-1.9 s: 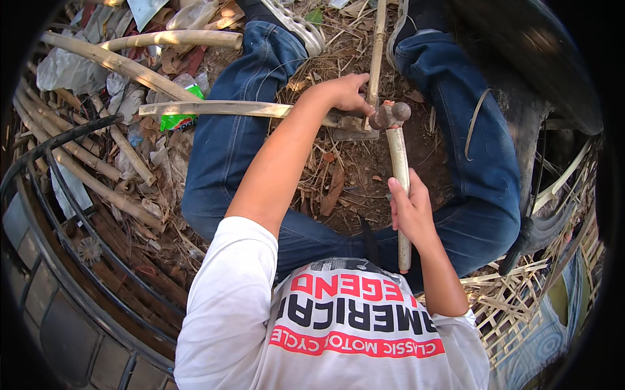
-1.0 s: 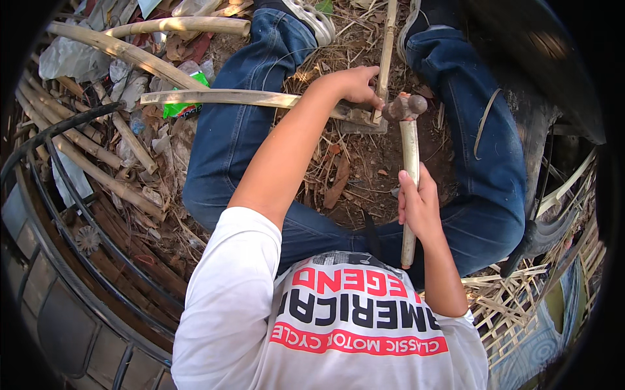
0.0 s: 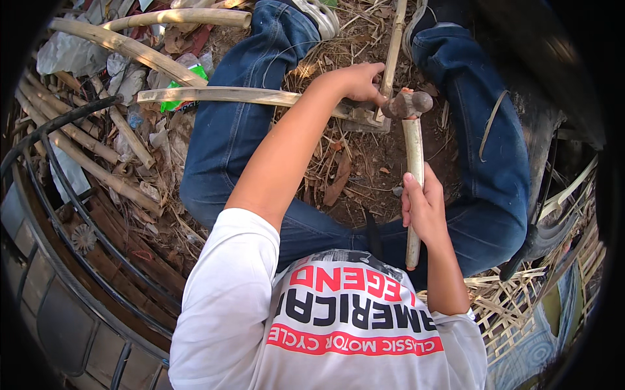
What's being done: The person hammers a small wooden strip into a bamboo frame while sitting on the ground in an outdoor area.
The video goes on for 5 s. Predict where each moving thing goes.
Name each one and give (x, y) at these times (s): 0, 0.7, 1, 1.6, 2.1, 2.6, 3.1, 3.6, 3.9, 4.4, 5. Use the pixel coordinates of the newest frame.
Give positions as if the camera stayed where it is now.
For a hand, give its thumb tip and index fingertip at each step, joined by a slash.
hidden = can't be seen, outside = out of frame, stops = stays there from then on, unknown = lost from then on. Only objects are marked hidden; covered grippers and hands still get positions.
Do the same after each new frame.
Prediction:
hammer with pale wooden handle: (415, 159) (422, 157) (419, 157) (416, 156) (417, 159) (417, 157) (418, 162) (417, 163) (423, 161) (426, 162) (428, 156)
left hand: (385, 107)/(382, 75) (379, 104)/(390, 86) (384, 106)/(392, 87) (374, 125)/(390, 86) (376, 125)/(391, 87) (375, 124)/(391, 86) (382, 122)/(396, 87) unknown
right hand: (406, 172)/(403, 177) (415, 167)/(410, 175) (412, 168)/(404, 171) (409, 167)/(404, 171) (408, 171)/(403, 175) (409, 169)/(406, 177) (411, 171)/(408, 181) (409, 173)/(406, 182) (415, 173)/(409, 182) (415, 174)/(408, 182) (424, 162)/(417, 176)

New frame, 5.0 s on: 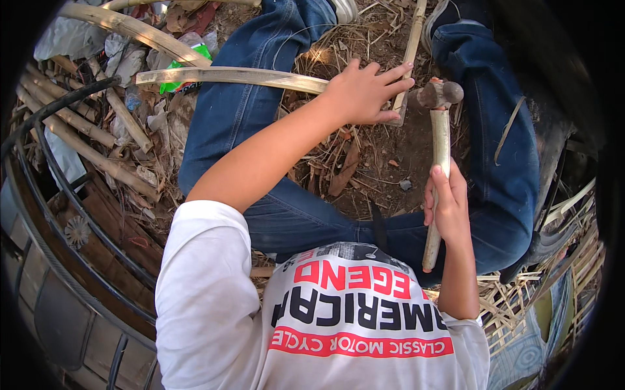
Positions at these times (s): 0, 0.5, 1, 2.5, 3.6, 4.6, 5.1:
hammer with pale wooden handle: (441, 156) (447, 151) (447, 157) (443, 152) (400, 159) stops
thin straight bamboo stick: (413, 44) (414, 44) (414, 51) (410, 51) (410, 39) (413, 21) (416, 24)
right hand: (438, 163)/(428, 175) (442, 160)/(431, 168) (443, 165)/(431, 172) (427, 160)/(430, 166) (396, 105)/(400, 104) unknown

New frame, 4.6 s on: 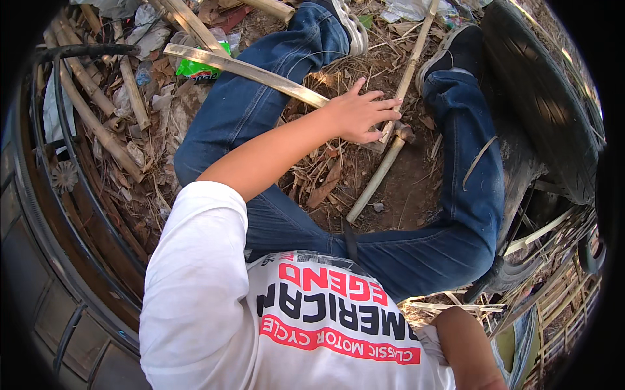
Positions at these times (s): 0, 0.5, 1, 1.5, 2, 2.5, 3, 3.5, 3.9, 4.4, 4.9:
hammer with pale wooden handle: (383, 170) (383, 170) (383, 170) (383, 170) (383, 170) (383, 170) (383, 170) (388, 171) (413, 187) (406, 175) (401, 177)

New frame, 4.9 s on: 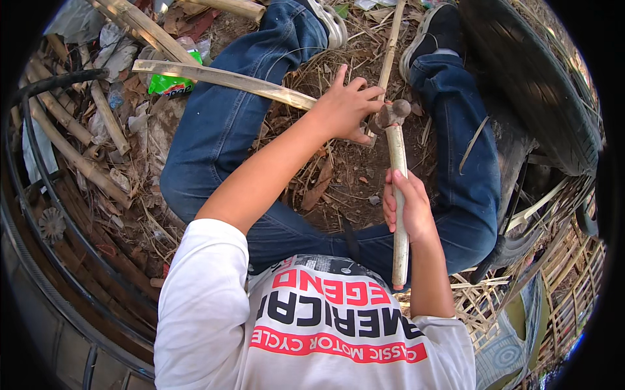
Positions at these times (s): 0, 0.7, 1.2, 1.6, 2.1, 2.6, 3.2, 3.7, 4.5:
hammer with pale wooden handle: (398, 175) (416, 181) (411, 183) (407, 177) (402, 167) (404, 167) (404, 170) (412, 171) (412, 172)
left hand: (364, 139)/(378, 107) (375, 123)/(381, 109) (375, 111)/(386, 69) (370, 119)/(388, 79) (370, 122)/(391, 80) (372, 121)/(393, 80) (372, 122)/(392, 85) (373, 125)/(391, 86) (359, 142)/(375, 110)
right hand: (397, 168)/(386, 182) (408, 179)/(401, 186) (398, 186)/(395, 193) (390, 184)/(391, 190) (393, 167)/(385, 179) (399, 166)/(391, 177) (399, 169)/(390, 179) (408, 172)/(400, 178) (395, 180)/(389, 181)

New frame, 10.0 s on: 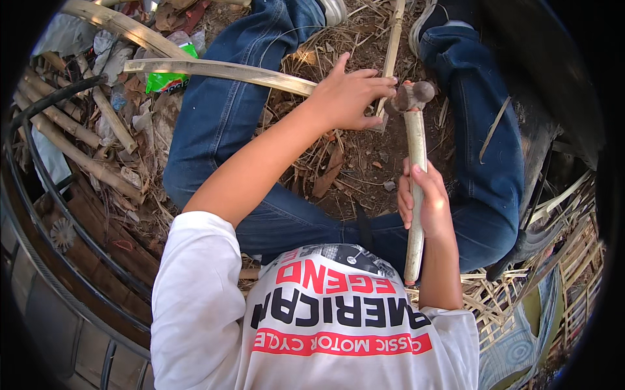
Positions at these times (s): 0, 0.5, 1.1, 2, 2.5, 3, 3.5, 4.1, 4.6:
hammer with pale wooden handle: (418, 164) (415, 163) (426, 159) (417, 114) (417, 114) (417, 114) (417, 114) (400, 131) (428, 153)
thin straight bamboo stick: (393, 49) (394, 43) (394, 43) (396, 30) (398, 25) (395, 26) (395, 26) (395, 26) (396, 32)
left hand: (377, 120)/(388, 96) (378, 119)/(392, 92) (375, 118)/(392, 90) (371, 116)/(373, 107) (367, 113)/(386, 87) (368, 117)/(385, 95) (368, 117)/(385, 93) (374, 122)/(388, 92) (367, 122)/(393, 88)
right hand: (413, 163)/(404, 172) (410, 163)/(402, 174) (414, 151)/(409, 157) (379, 114)/(381, 104) (375, 111)/(379, 105) (379, 113)/(383, 109) (380, 115)/(384, 111) (389, 146)/(407, 136) (428, 147)/(413, 168)

